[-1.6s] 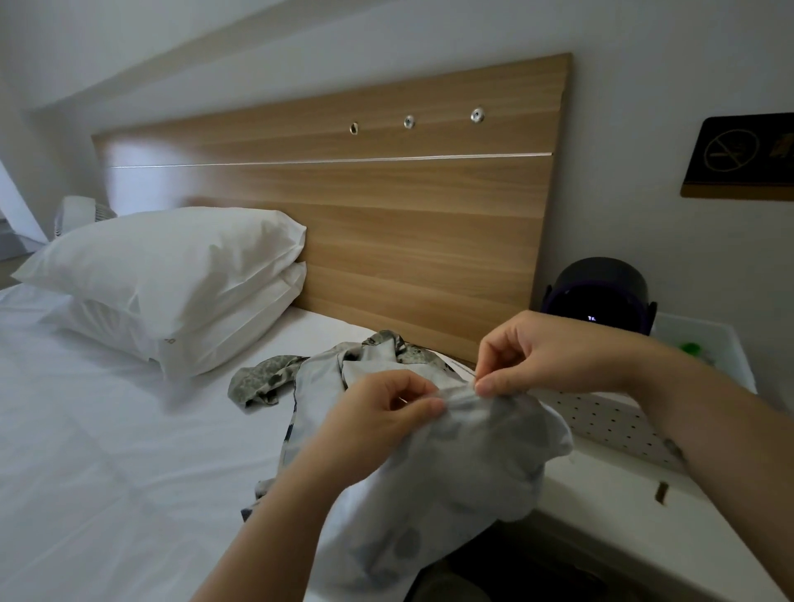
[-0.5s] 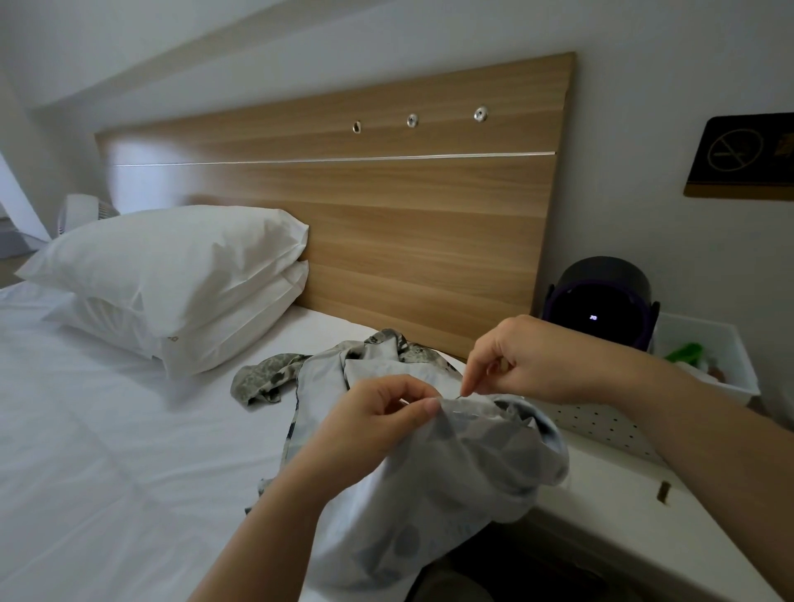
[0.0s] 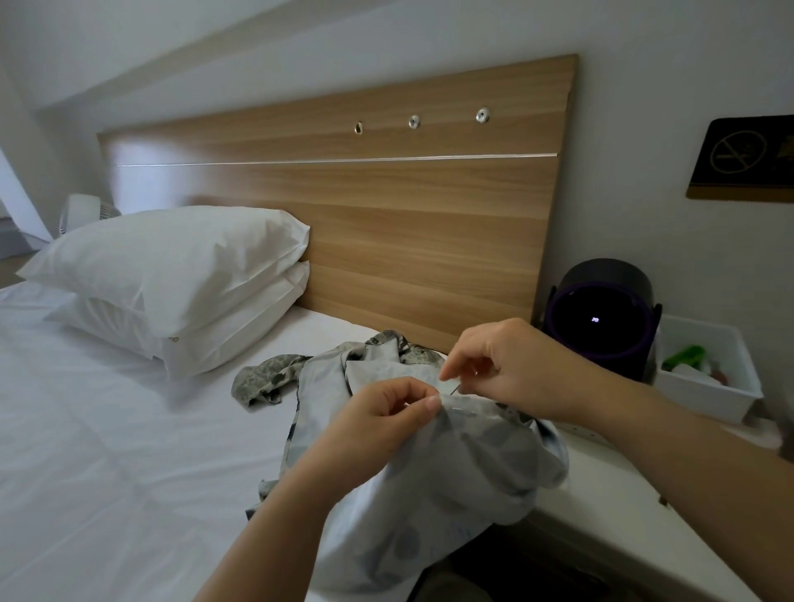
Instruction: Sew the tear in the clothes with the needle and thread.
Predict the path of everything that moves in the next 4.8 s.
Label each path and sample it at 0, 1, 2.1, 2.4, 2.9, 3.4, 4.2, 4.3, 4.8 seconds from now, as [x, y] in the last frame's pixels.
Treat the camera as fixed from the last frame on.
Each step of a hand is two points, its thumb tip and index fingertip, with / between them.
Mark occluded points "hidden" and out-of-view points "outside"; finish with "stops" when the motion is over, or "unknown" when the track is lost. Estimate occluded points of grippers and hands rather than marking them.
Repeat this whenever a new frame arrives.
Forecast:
grey patterned garment: [422, 465] [421, 457] [412, 456] [405, 461] [409, 460] [413, 462] [411, 463] [411, 463] [406, 456]
sewing needle with white thread: [454, 390] [426, 376] [483, 379] [417, 376] [428, 369] [533, 241] [426, 362] [425, 372] [457, 369]
left hand: [443, 399]/[448, 415] [423, 383]/[434, 392] [373, 361]/[379, 370] [397, 364]/[411, 371] [411, 367]/[425, 376] [380, 369]/[388, 378] [388, 374]/[397, 384] [395, 377]/[402, 387] [415, 388]/[410, 402]
right hand: [456, 385]/[436, 381] [446, 335]/[444, 341] [472, 384]/[473, 387] [393, 378]/[398, 371] [406, 368]/[411, 365] [455, 264]/[477, 280] [408, 370]/[410, 357] [407, 385]/[413, 380] [448, 386]/[466, 383]

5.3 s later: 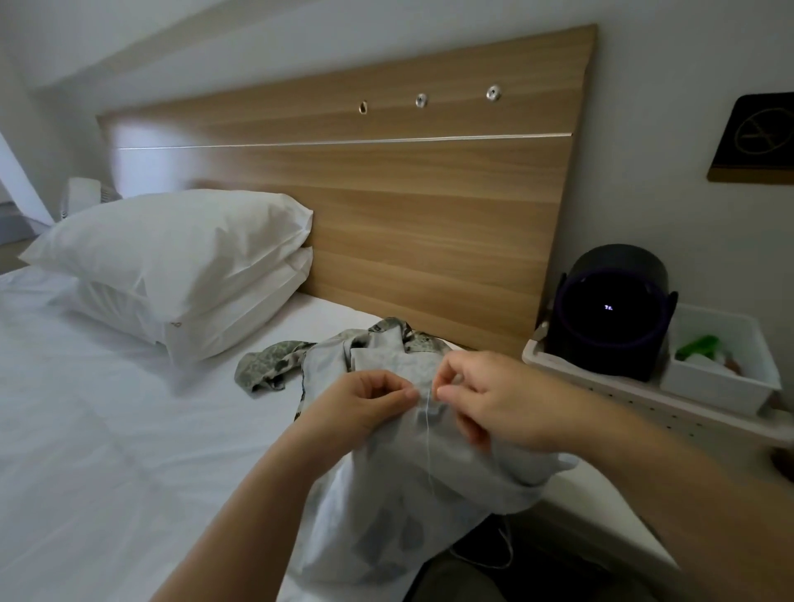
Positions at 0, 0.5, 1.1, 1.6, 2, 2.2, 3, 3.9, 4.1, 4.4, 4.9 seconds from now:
sewing needle with white thread: [433, 395] [428, 401] [427, 399] [428, 388] [424, 379] [419, 378] [468, 311] [549, 315] [572, 313] [557, 292] [405, 332]
left hand: [419, 393]/[419, 406] [415, 395]/[414, 401] [415, 394]/[414, 400] [416, 387]/[422, 389] [415, 375]/[421, 375] [416, 369]/[421, 373] [431, 383]/[428, 395] [360, 343]/[356, 356] [339, 339]/[344, 344] [350, 343]/[358, 355] [397, 367]/[396, 375]
right hand: [432, 382]/[430, 400] [435, 408]/[432, 420] [435, 404]/[431, 419] [436, 393]/[428, 409] [421, 395]/[423, 390] [419, 399]/[415, 389] [466, 303]/[453, 311] [566, 323]/[562, 324] [596, 324]/[594, 327] [573, 301]/[571, 307] [406, 327]/[402, 332]

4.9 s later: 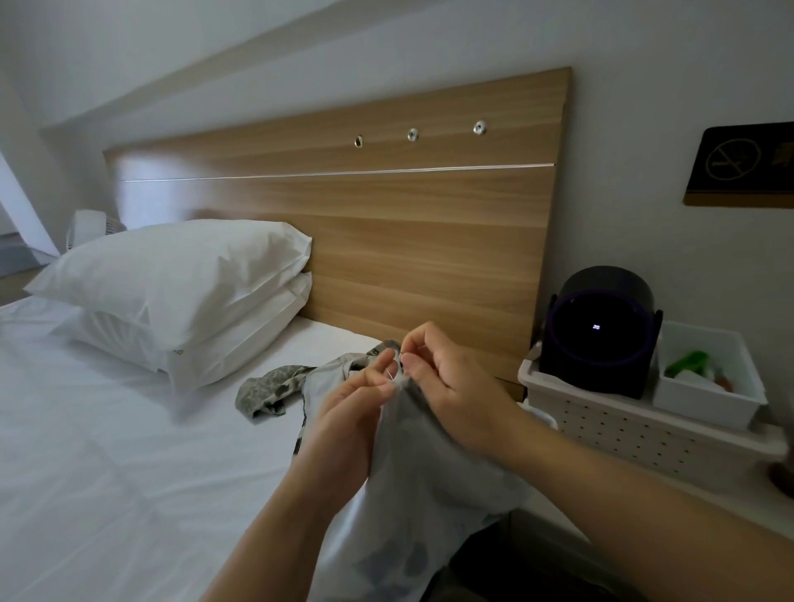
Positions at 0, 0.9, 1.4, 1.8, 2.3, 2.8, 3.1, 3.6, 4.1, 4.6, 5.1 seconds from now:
grey patterned garment: [409, 478] [411, 474] [412, 479] [411, 471] [406, 474] [431, 474] [430, 465] [427, 494] [430, 501] [432, 497] [419, 481]
sewing needle with white thread: [399, 356] [414, 357] [408, 383] [426, 359] [413, 358] [444, 348] [455, 312] [450, 314] [452, 318] [460, 312] [448, 307]
left hand: [393, 391]/[391, 399] [422, 407]/[419, 413] [431, 419]/[429, 423] [417, 409]/[415, 413] [423, 413]/[417, 425] [434, 386]/[432, 403] [439, 392]/[439, 392] [453, 437]/[442, 431] [489, 452]/[470, 462] [498, 431]/[469, 430] [455, 394]/[461, 401]
right hand: [401, 352]/[397, 357] [416, 356]/[415, 366] [400, 396]/[413, 387] [428, 342]/[435, 346] [412, 357]/[420, 362] [441, 346]/[450, 354] [454, 314]/[463, 323] [458, 318]/[466, 322] [459, 324]/[469, 327] [460, 318]/[471, 323] [456, 316]/[465, 320]

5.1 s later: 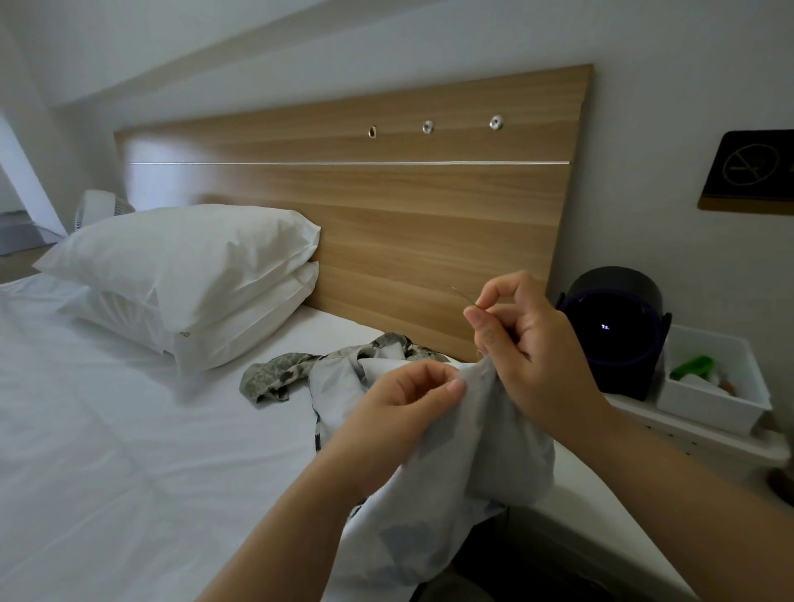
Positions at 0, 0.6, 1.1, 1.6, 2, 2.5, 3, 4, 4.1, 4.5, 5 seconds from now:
grey patterned garment: [428, 465] [447, 472] [453, 477] [429, 463] [419, 457] [424, 483] [429, 477] [438, 480] [437, 479] [436, 476] [430, 474]
sewing needle with white thread: [464, 297] [476, 297] [475, 294] [479, 294] [491, 263] [489, 344] [501, 346] [474, 410] [475, 414] [471, 420] [470, 419]
left hand: [466, 383]/[473, 390] [467, 410]/[456, 414] [482, 416]/[479, 431] [443, 389]/[446, 410] [422, 352]/[419, 328] [448, 424]/[453, 439] [453, 411]/[450, 425] [451, 433]/[451, 428] [453, 429]/[454, 427] [455, 429]/[453, 425] [454, 431]/[465, 428]
right hand: [471, 306]/[480, 310] [478, 302]/[488, 310] [476, 300]/[487, 306] [482, 301]/[494, 308] [486, 271]/[495, 278] [484, 347]/[492, 354] [496, 352]/[502, 358] [481, 410]/[474, 409] [485, 408]/[475, 411] [483, 409]/[474, 412] [479, 409]/[468, 414]

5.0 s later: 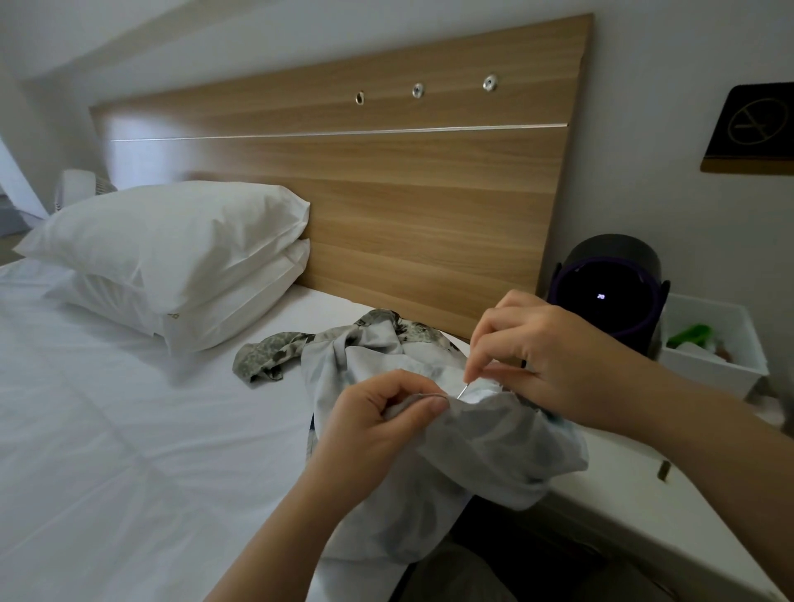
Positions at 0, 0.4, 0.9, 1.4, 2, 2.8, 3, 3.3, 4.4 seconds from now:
grey patterned garment: [422, 447] [421, 444] [417, 444] [413, 444] stops
sewing needle with white thread: [463, 391] [461, 385] [440, 386] [443, 405] [563, 259] [418, 345] [444, 290] [470, 234] [417, 356]
left hand: [446, 403]/[456, 400] [445, 400]/[451, 403] [445, 387]/[451, 397] [438, 388]/[463, 408] [375, 350]/[386, 368] [399, 351]/[411, 361] [392, 350]/[396, 364] [385, 357]/[386, 374] [398, 364]/[396, 378]
right hand: [471, 381]/[460, 386] [456, 388]/[450, 384] [454, 398]/[439, 393] [435, 378]/[430, 370] [572, 259]/[562, 256] [420, 346]/[430, 351] [441, 298]/[444, 306] [472, 245]/[484, 250] [407, 365]/[409, 359]

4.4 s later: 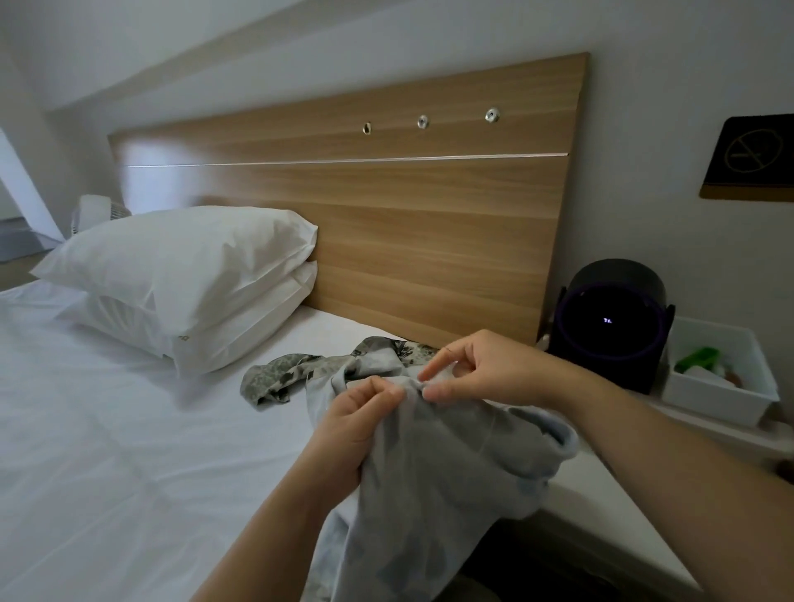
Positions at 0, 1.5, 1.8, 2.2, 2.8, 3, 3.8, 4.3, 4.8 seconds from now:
sewing needle with white thread: [424, 384] [425, 411] [425, 408] [427, 400] [423, 390] [432, 377] [506, 336] [543, 351] [426, 334]
left hand: [406, 392]/[403, 405] [413, 402]/[422, 413] [413, 399]/[423, 408] [418, 404]/[431, 400] [422, 385]/[437, 385] [425, 393]/[437, 391] [418, 378]/[411, 396] [353, 360]/[363, 369] [408, 375]/[418, 383]
right hand: [414, 393]/[416, 385] [430, 411]/[427, 422] [430, 409]/[425, 419] [432, 405]/[424, 407] [422, 402]/[415, 396] [431, 380]/[434, 377] [500, 340]/[499, 365] [551, 353]/[549, 364] [432, 335]/[425, 353]

